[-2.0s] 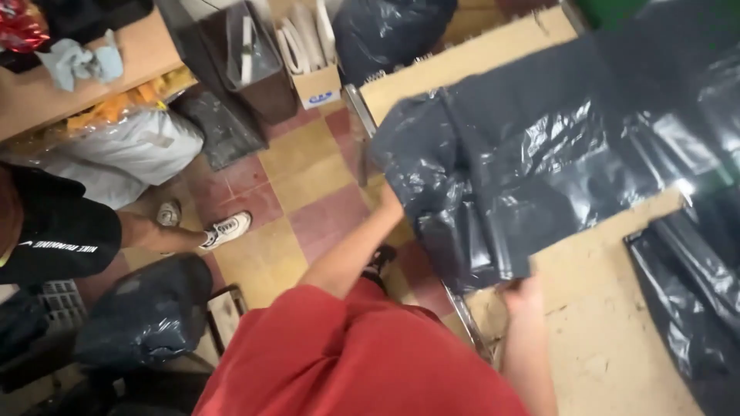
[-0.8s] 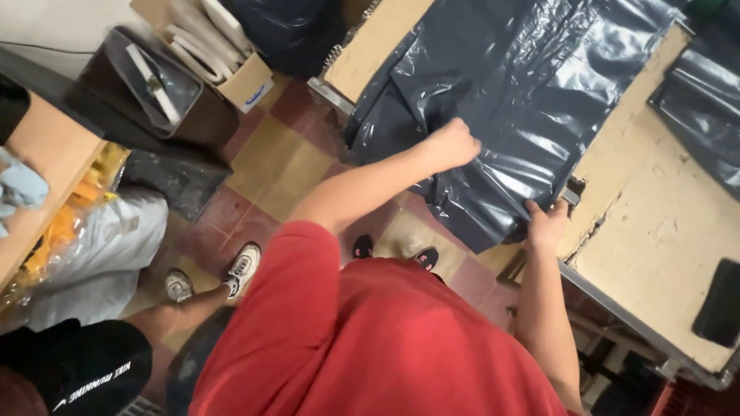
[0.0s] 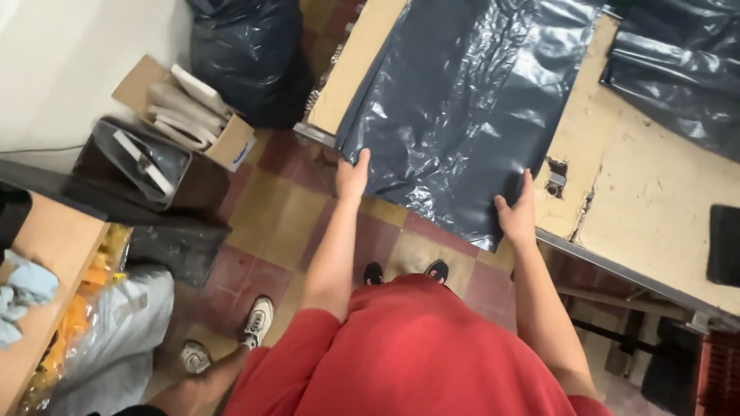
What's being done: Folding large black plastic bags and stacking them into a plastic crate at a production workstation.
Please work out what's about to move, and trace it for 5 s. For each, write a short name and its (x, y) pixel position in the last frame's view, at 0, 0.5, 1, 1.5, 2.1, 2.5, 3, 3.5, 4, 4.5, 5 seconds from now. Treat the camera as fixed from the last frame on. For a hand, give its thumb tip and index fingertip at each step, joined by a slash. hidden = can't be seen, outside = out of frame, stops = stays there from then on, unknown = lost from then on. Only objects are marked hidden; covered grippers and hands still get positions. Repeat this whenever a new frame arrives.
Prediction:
black plastic bag: (468, 104) (499, 172) (502, 86) (500, 90) (501, 102) (486, 126) (479, 119) (507, 136) (452, 109) (449, 99) (449, 99)
black plastic bag: (676, 64) (676, 64) (676, 64) (676, 64) (676, 64) (676, 64) (676, 64) (676, 64) (676, 64) (680, 58) (704, 52)
left hand: (367, 150)/(348, 159) (368, 197)/(385, 180) outside (431, 11)/(422, 6) (444, 13)/(476, 43) (413, 58)/(403, 70) (428, 176)/(422, 174) (468, 100)/(462, 99) (466, 60)/(456, 51) (657, 155)/(653, 156) (664, 180)/(660, 178)
right hand: (500, 197)/(531, 169) (640, 304)/(626, 282) (590, 68)/(596, 67) (563, 28)/outside (570, 79)/(576, 65) (550, 185)/(545, 170) (433, 188)/(444, 151) (517, 169)/(497, 171) (729, 165)/(727, 166) outside outside

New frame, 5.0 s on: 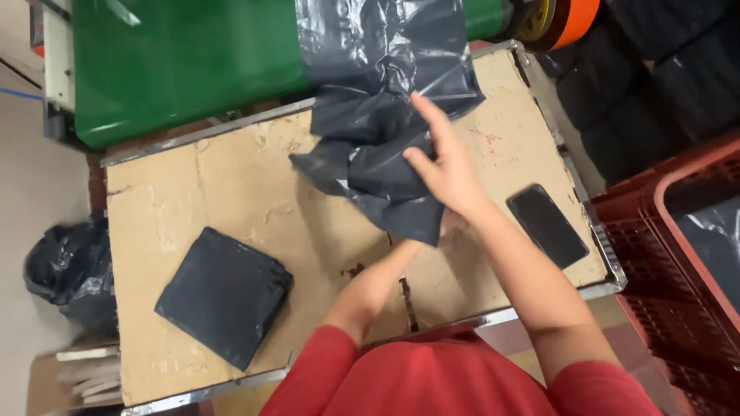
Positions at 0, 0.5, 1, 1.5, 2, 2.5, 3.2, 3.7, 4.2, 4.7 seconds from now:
black plastic bag: (387, 104) (397, 225) (398, 264) (403, 267) (385, 330) (404, 208) (401, 198) (412, 247) (412, 248) (443, 266)
left hand: (449, 218)/(450, 212) (335, 272)/(337, 261) (379, 315)/(369, 300) (346, 371)/(345, 359) (322, 386)/(320, 392) (322, 177)/(314, 178) (417, 192)/(410, 175) (294, 210)/(333, 210) (371, 317)/(368, 312) (426, 231)/(421, 262)
right hand: (411, 150)/(425, 93) (507, 292)/(516, 267) (486, 320)/(484, 303) (527, 322)/(524, 307) (619, 329)/(613, 307) (450, 120)/(456, 114) (441, 113)/(449, 102) (493, 258)/(487, 256) (443, 313)/(430, 279) (457, 318)/(453, 320)

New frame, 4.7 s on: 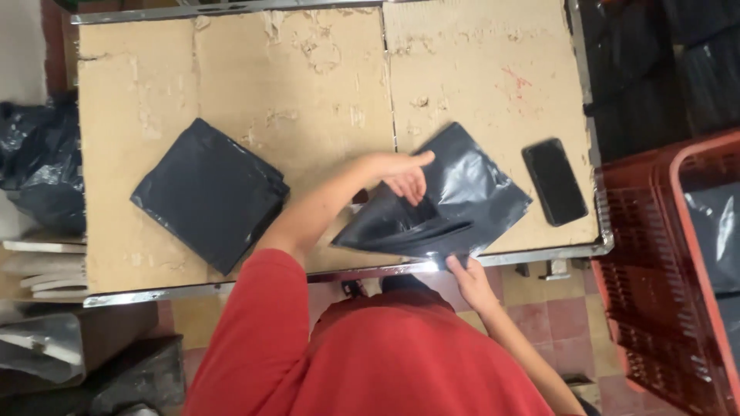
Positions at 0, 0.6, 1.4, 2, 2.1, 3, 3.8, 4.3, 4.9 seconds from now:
black plastic bag: (209, 194) (209, 194) (209, 194) (218, 213) (220, 227) outside hidden hidden hidden
black plastic bag: (445, 202) (466, 198) (183, 193) (194, 207) (191, 220) outside outside (715, 233) outside
left hand: (439, 160)/(423, 196) (438, 164)/(426, 150) (155, 156)/(145, 153) (207, 163)/(197, 147) (211, 177)/(203, 156) (706, 236)/(703, 211) (679, 241)/(661, 227) (657, 254)/(629, 221) outside/(724, 260)
right hand: (446, 257)/(440, 260) (485, 233)/(470, 239) (260, 206)/(263, 201) (249, 204)/(274, 160) (238, 208)/(261, 148) outside outside (689, 198)/(723, 168) outside

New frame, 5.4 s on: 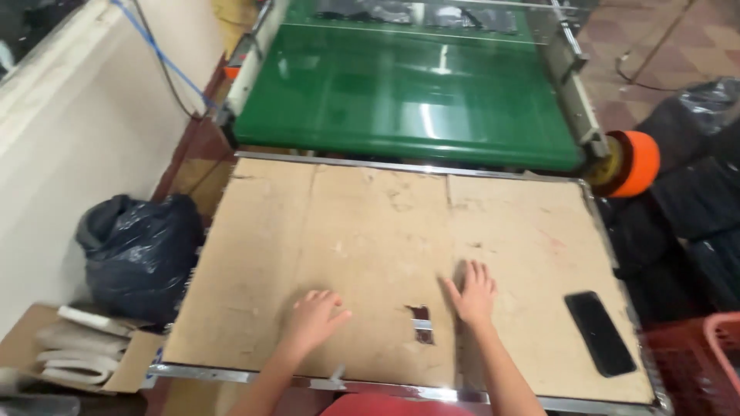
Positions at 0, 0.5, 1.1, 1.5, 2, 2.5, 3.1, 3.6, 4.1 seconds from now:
black plastic bag: (364, 10) (364, 10) (364, 10) (364, 10) (364, 10) (364, 10) (333, 120) (286, 256) (335, 228)
black plastic bag: (472, 18) (472, 18) (472, 18) (472, 18) (472, 18) (472, 18) (491, 151) (506, 201) (506, 201)
left hand: (352, 313)/(341, 308) (306, 251)/(304, 257) (309, 254)/(300, 264) (305, 253)/(300, 264) (340, 192)/(341, 195) (329, 152)/(336, 161) (308, 189)/(315, 202) (245, 394)/(246, 361) (275, 184)/(265, 171)
right hand: (444, 281)/(467, 261) (440, 276)/(464, 259) (437, 275)/(463, 258) (438, 278)/(464, 260) (464, 198)/(469, 200) (479, 165)/(473, 175) (489, 241)/(488, 243) (393, 322)/(386, 308) (409, 232)/(426, 223)

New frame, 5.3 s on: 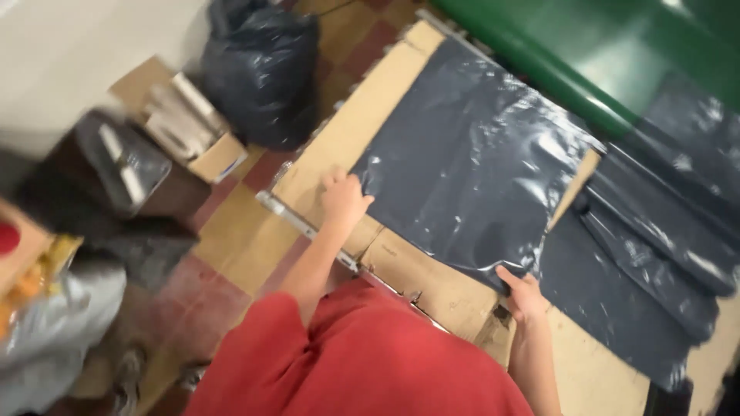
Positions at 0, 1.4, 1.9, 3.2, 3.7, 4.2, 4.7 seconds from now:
black plastic bag: (474, 162) (486, 167) (483, 191) (454, 225) (459, 238) (423, 216) (425, 211)
black plastic bag: (653, 237) (653, 237) (653, 237) (653, 237) (653, 237) (653, 237) (632, 233)
left hand: (373, 199)/(355, 186) (492, 209)/(501, 175) (443, 110)/(468, 144) (367, 233)/(371, 216) (411, 190)/(406, 209) (416, 173)/(411, 167) (652, 288)/(666, 289)
right hand: (499, 265)/(501, 270) (557, 166)/(589, 153) (544, 187)/(555, 183) (423, 254)/(454, 225) (457, 278)/(449, 278) (625, 336)/(624, 334) (686, 316)/(696, 310)

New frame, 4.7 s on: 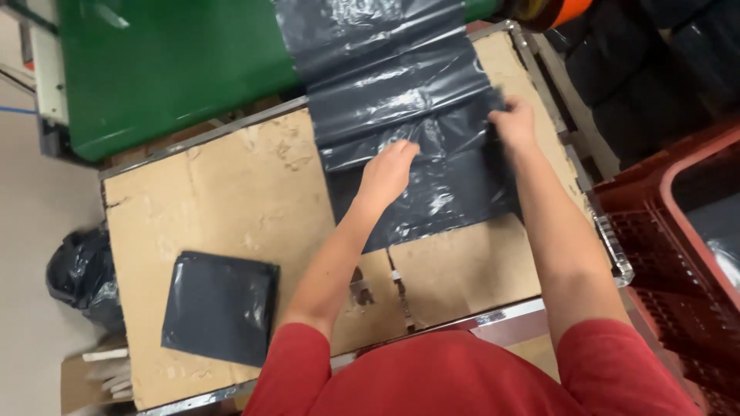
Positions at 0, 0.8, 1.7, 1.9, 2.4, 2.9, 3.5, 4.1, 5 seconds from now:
black plastic bag: (399, 110) (403, 114) (398, 133) (383, 207) (358, 297) (396, 178) (394, 169) (388, 181) (401, 227)
left hand: (407, 163)/(415, 153) (439, 234)/(436, 198) (352, 240)/(353, 226) (298, 324)/(313, 307) outside/(292, 412) (317, 172)/(308, 175) (346, 161)/(322, 143) (338, 149)/(358, 141) (333, 226)/(319, 218)
right hand: (488, 122)/(493, 107) (475, 125)/(488, 115) (480, 157)/(507, 118) (520, 250)/(518, 217) (566, 315)/(560, 307) (444, 111)/(459, 113) (446, 119)/(475, 99) (427, 116)/(429, 110) (500, 262)/(479, 234)

